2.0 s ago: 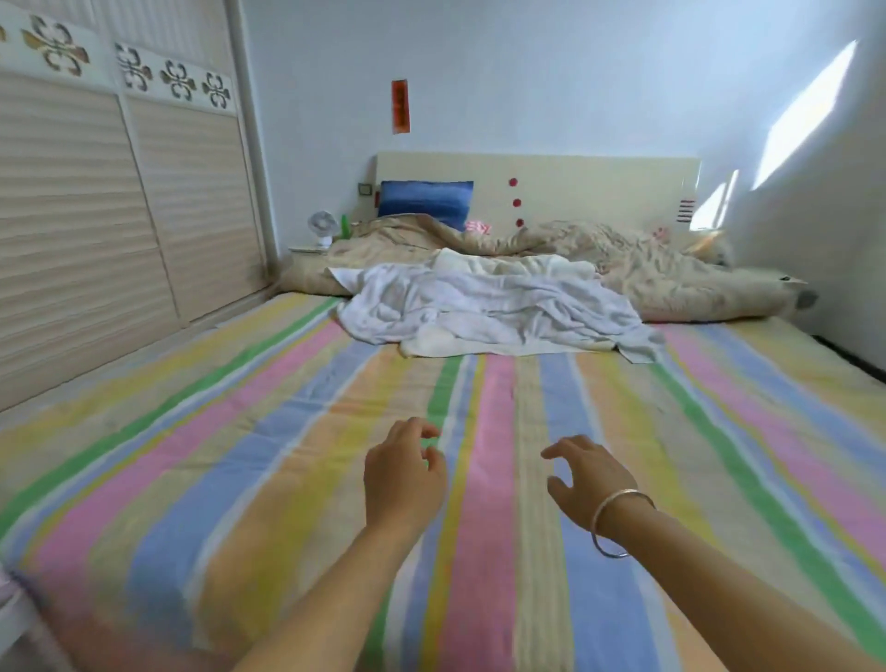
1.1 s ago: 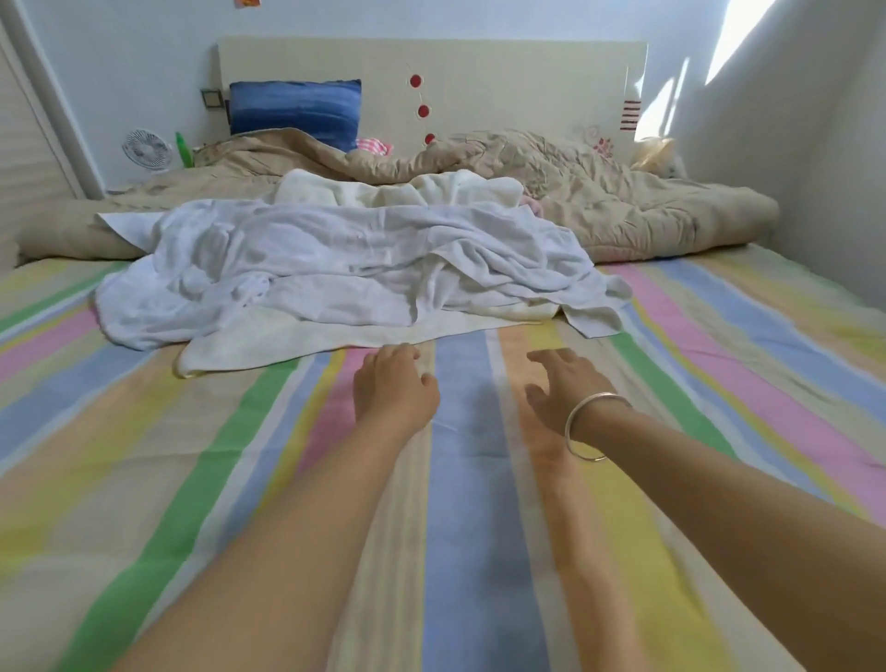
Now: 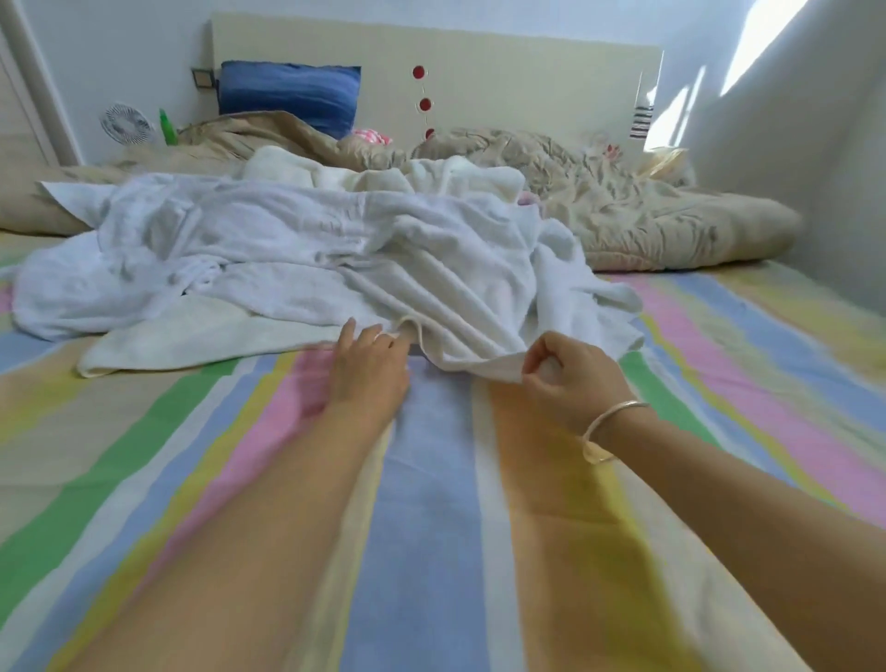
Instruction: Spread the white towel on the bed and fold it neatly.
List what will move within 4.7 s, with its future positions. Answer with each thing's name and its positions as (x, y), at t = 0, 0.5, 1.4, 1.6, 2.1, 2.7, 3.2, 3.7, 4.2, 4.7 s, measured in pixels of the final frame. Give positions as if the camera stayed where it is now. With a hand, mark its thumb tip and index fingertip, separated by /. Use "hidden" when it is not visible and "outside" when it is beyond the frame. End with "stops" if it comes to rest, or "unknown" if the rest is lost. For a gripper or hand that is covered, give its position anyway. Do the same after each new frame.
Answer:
white bath towel: (360, 266) (436, 306) hidden hidden outside hidden hidden hidden hidden hidden
left hand: (404, 367)/(403, 332) (425, 423)/(420, 420) unknown
right hand: (530, 372)/(526, 366) (749, 515)/(824, 559) unknown

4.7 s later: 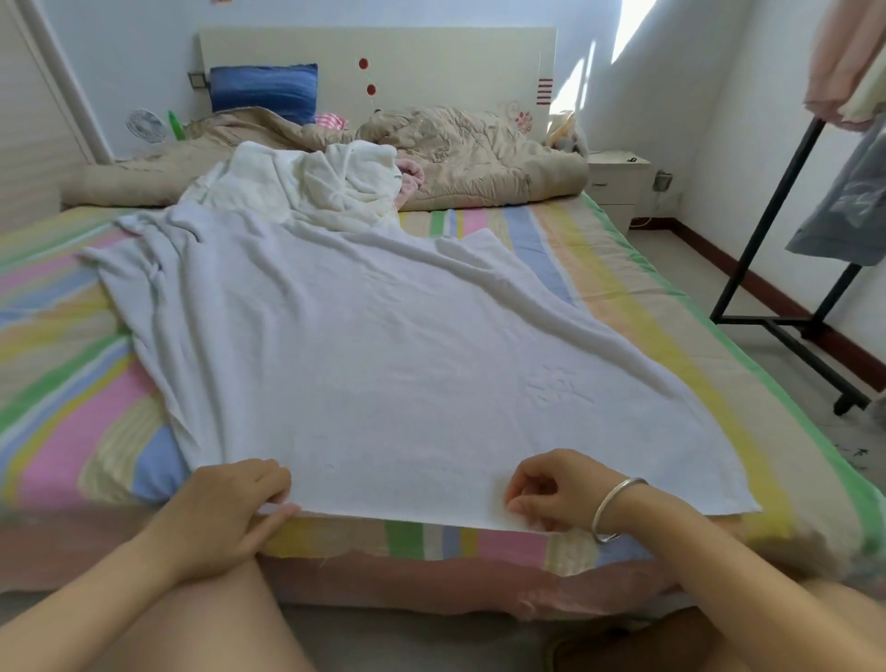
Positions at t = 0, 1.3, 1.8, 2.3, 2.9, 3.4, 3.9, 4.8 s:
white bath towel: (381, 360) (382, 298) (377, 298) (390, 288) (399, 279) (395, 288) (421, 301) (410, 355)
left hand: (294, 494)/(265, 506) (469, 271)/(458, 264) (476, 281)/(465, 275) (474, 241)/(469, 236) (489, 235)/(485, 229) (489, 249)/(488, 245) (558, 300)/(544, 293) (695, 427)/(659, 416)
right hand: (511, 501)/(514, 507) (523, 264)/(509, 282) (556, 220)/(560, 217) (542, 227)/(545, 241) (559, 227)/(558, 232) (553, 235)/(567, 229) (597, 296)/(596, 296) (644, 349)/(647, 371)

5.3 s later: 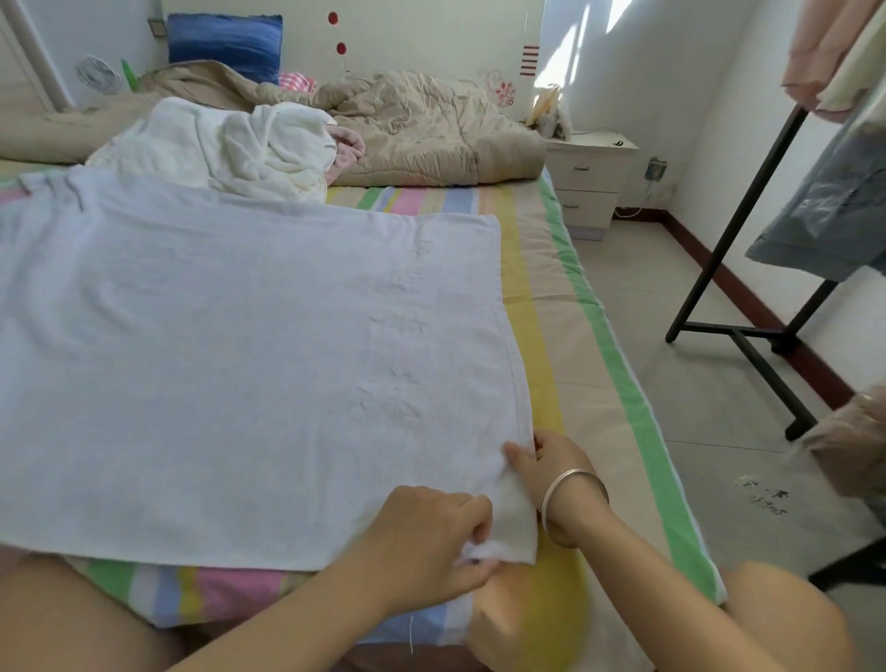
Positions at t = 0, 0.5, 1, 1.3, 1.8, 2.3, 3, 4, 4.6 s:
white bath towel: (208, 353) (210, 359) (240, 334) (240, 334) (148, 318) (145, 294) (17, 265) outside outside
left hand: (502, 564)/(474, 538) (480, 488)/(471, 507) (139, 350)/(152, 352) (7, 319)/(21, 320) outside outside outside outside outside
right hand: (506, 439)/(515, 461) (506, 439)/(527, 387) (278, 379)/(303, 345) (105, 378)/(143, 343) outside outside outside outside outside

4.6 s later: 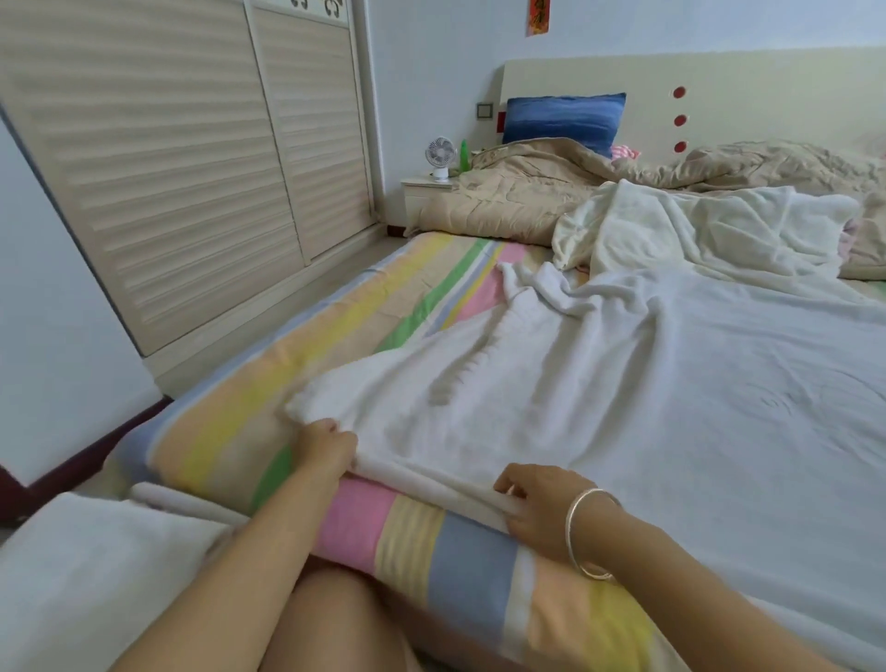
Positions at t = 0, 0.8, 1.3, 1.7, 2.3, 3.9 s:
white bath towel: (692, 409) (617, 405) (540, 400) (543, 408) (587, 411) (521, 298)
left hand: (352, 438)/(354, 432) (345, 380)/(340, 388) (264, 418)/(255, 415) (270, 422)/(249, 439) (297, 406)/(305, 383) (393, 291)/(383, 302)
right hand: (509, 511)/(495, 493) (367, 461)/(367, 438) (275, 484)/(272, 493) (296, 490)/(305, 487) (371, 451)/(365, 449) (444, 242)/(440, 248)

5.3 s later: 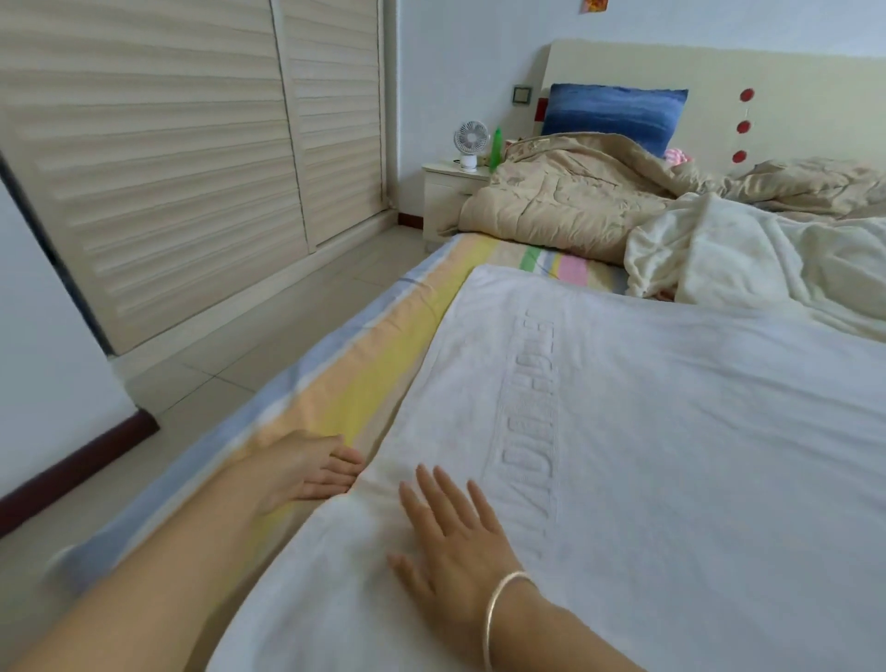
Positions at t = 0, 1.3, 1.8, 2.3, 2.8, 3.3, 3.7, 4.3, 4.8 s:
white bath towel: (692, 457) outside outside outside outside outside outside (743, 501) (743, 501)
left hand: (347, 441)/(358, 466) outside outside unknown
right hand: (393, 544)/(411, 543) outside outside unknown

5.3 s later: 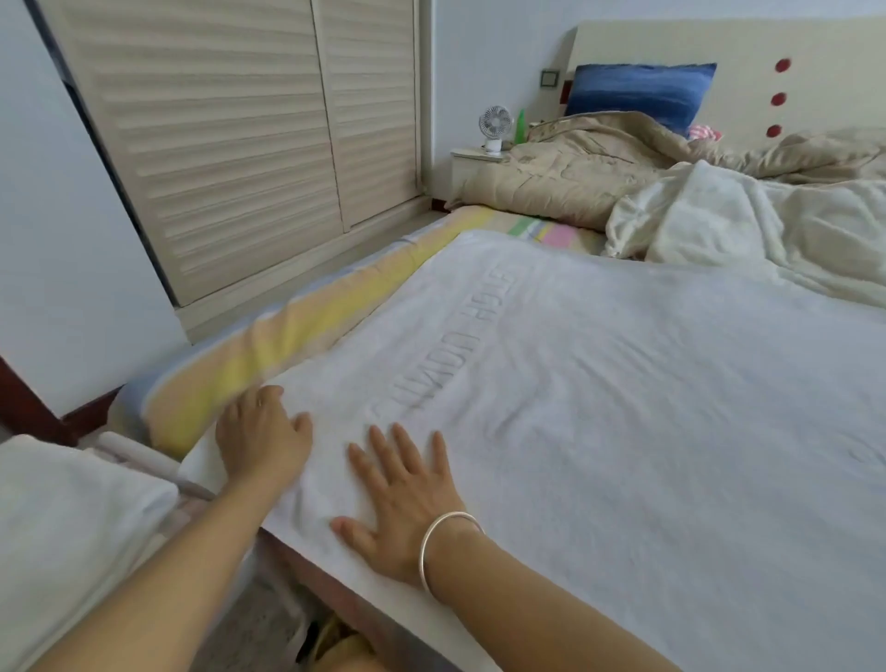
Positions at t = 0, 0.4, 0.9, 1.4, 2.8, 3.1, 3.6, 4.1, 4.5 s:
white bath towel: (651, 423) (594, 417) outside outside outside outside outside outside outside
left hand: (303, 412)/(275, 391) (284, 393)/(234, 417) (626, 399)/(618, 415) outside unknown
right hand: (338, 514)/(353, 438) (307, 499)/(317, 442) (649, 445)/(616, 464) outside unknown

